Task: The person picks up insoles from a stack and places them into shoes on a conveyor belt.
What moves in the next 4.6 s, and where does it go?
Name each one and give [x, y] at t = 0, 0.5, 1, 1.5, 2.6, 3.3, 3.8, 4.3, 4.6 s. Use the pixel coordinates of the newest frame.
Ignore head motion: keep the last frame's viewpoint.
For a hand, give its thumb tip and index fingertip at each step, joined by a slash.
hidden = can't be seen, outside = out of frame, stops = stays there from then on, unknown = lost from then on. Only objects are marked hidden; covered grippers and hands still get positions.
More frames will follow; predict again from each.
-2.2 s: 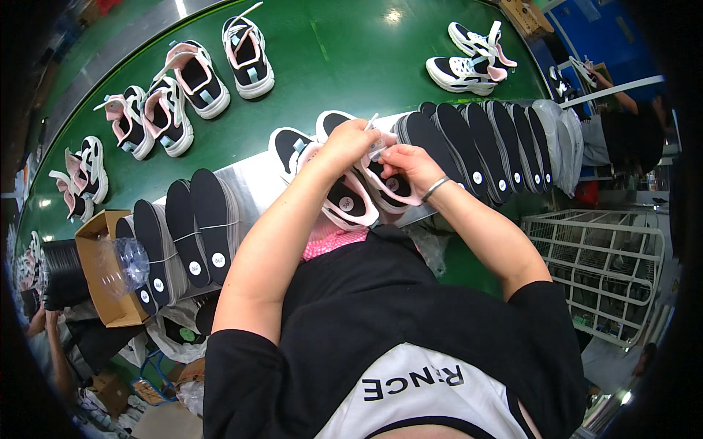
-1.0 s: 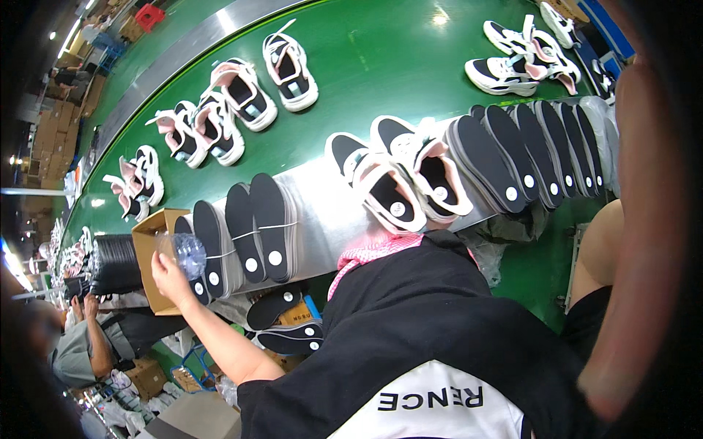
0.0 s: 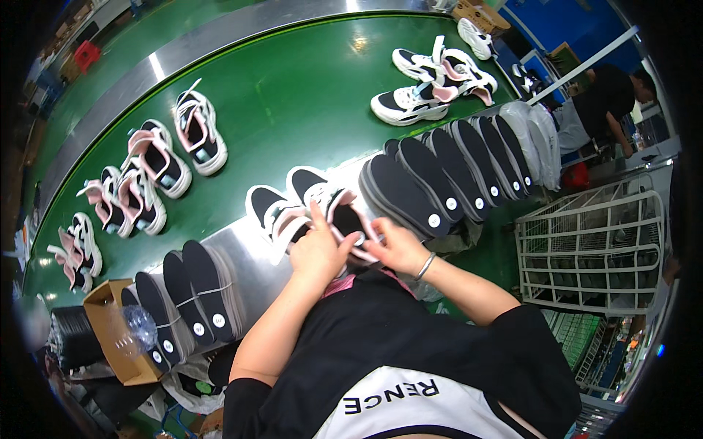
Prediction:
black and white sneaker: [282, 222] [245, 97] [240, 120] stops
black and white sneaker: [333, 214] [290, 107] [287, 113] stops
black and white sneaker: [411, 105] [415, 100] [411, 115] [341, 58] [316, 216] [317, 217] [320, 216] [323, 214] [328, 214]
black and white sneaker: [424, 68] [424, 68] [421, 70] [371, 36] [356, 201] stops
black insole: hidden hidden hidden hidden [423, 154] [343, 224] [340, 213] [342, 208] [346, 209]
left hand: [353, 236]/[307, 203] [272, 108]/[250, 85] [307, 235]/[290, 218] [344, 177]/[295, 154] [305, 189]/[307, 192] [318, 188]/[312, 191] [328, 221]/[314, 197] stops
right hand: [367, 244]/[374, 227] [441, 104]/[441, 102] [438, 97]/[442, 93] [385, 94]/[392, 98] [427, 173]/[435, 170] [357, 249]/[363, 230] [337, 237]/[350, 234] [351, 236]/[347, 232] [361, 238]/[360, 234]

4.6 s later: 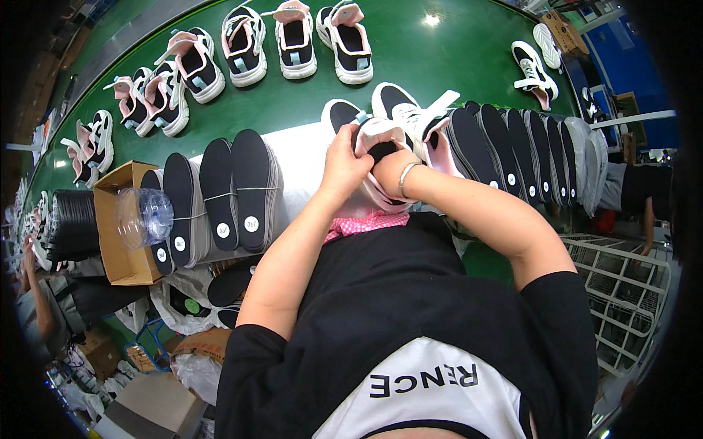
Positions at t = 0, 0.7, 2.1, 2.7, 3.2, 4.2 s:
black and white sneaker: [416, 132] [416, 132] [436, 136] [449, 144] [449, 146] [446, 140]
black insole: hidden hidden [506, 144] [502, 140] [460, 166] [449, 150]
left hand: [364, 155]/[357, 128] [362, 129]/[371, 136] [252, 131]/[229, 110] [440, 119]/[426, 108] [446, 124]/[431, 120] [447, 124]/[434, 121]
right hand: [389, 187]/[389, 184] [388, 141]/[382, 131] [446, 184]/[447, 180] [500, 154]/[511, 149] [464, 179]/[466, 180] [446, 175]/[448, 168]

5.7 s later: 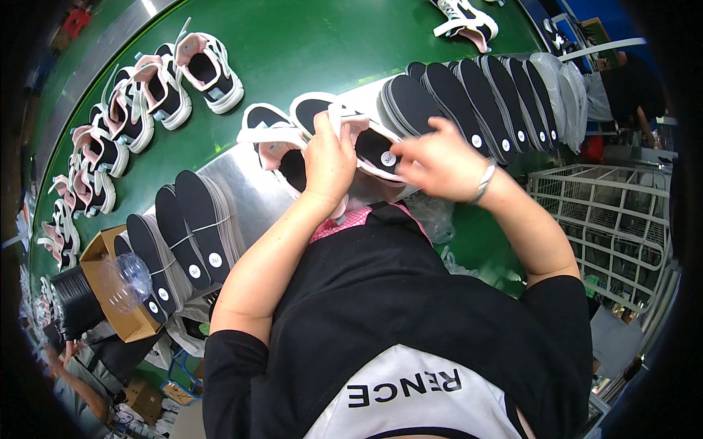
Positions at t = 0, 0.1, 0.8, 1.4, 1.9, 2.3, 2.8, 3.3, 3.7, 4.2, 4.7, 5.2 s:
black and white sneaker: [283, 154] [283, 154] [283, 154] [283, 154] [283, 154] [283, 154] [283, 154] [283, 146] [248, 77] [230, 69] stops
black and white sneaker: [354, 140] [355, 141] [356, 142] [356, 142] [363, 140] [367, 140] [377, 143] [357, 141] [311, 84] [284, 52] stops
black and white sneaker: [467, 19] [467, 19] [467, 19] [467, 19] [467, 19] [467, 19] [467, 19] [467, 19] [467, 19] [453, 10] [433, 7] [433, 7]
black insole: [375, 149] [375, 148] [370, 141] [377, 141] [382, 140] [387, 147] [391, 153] [378, 152] [307, 87] [281, 49] stops
left hand: [347, 125]/[335, 120] [350, 123]/[337, 115] [355, 125]/[342, 115] [357, 128]/[344, 118] [362, 124]/[349, 119] [363, 115]/[353, 113] [355, 100]/[352, 107] [365, 165]/[314, 119] [291, 69]/[272, 37] [345, 132]/[331, 111] [350, 143]/[338, 127] [348, 151]/[332, 134]
right hand: [406, 166]/[399, 155] [403, 185]/[399, 175] [365, 166]/[367, 165] [383, 166]/[387, 162] [394, 171]/[396, 166] [413, 180]/[410, 177] [382, 124]/[375, 117] [402, 162]/[403, 148] [403, 140]/[398, 135] [460, 55]/[463, 32] [452, 12]/[446, 12] [466, 0]/outside

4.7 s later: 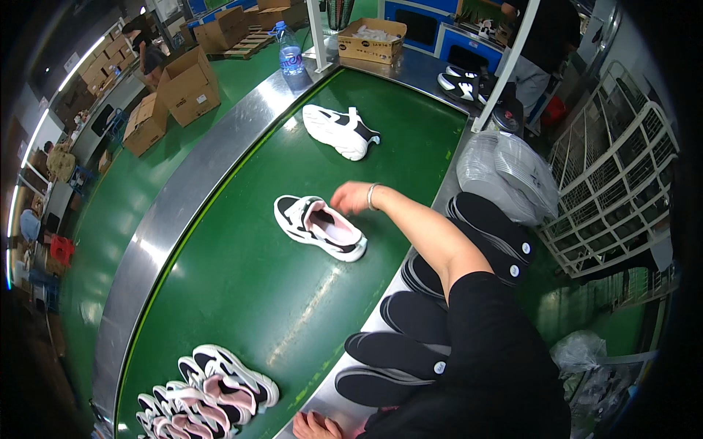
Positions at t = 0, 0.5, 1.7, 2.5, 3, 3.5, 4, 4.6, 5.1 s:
black and white sneaker: [320, 227] [320, 227] [275, 317] [308, 435] [312, 428] [306, 425] [310, 426] [313, 423] [317, 423]
black and white sneaker: [339, 131] [330, 130] [275, 310] [325, 425] stops
black insole: [384, 390] [384, 390] hidden [372, 384] [355, 414] [319, 435] [320, 430] [324, 414] [330, 427]
left hand: [327, 419]/[312, 412] [330, 421]/[312, 415] [331, 396]/[308, 389] outside [283, 432]/[290, 422] [296, 426]/[291, 424] [316, 437]/[292, 425] [316, 434]/[294, 424] [319, 433]/[299, 422]
right hand: [343, 207]/[339, 206] [349, 165]/[343, 153] [329, 338]/[315, 325] [376, 402]/[368, 391] [372, 431]/[375, 424] outside/[332, 437] outside/[338, 435] [351, 428]/[347, 421] outside/[359, 431]

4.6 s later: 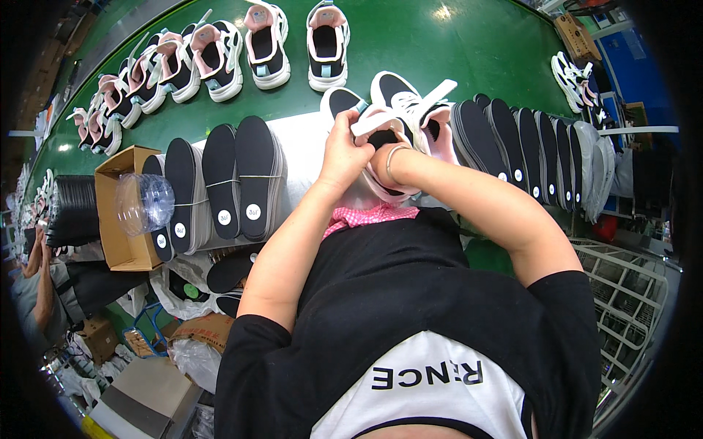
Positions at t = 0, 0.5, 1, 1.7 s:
black and white sneaker: [366, 137] [369, 140] [380, 142] [386, 144]
black insole: [381, 140] [385, 150] [390, 153] [404, 175]
left hand: [367, 143]/[357, 115] [368, 146]/[361, 119] [380, 126]/[385, 119] [370, 106]/[376, 111]
right hand: [389, 178]/[383, 174] [400, 191]/[396, 185] [396, 190]/[398, 185] [388, 143]/[390, 140]

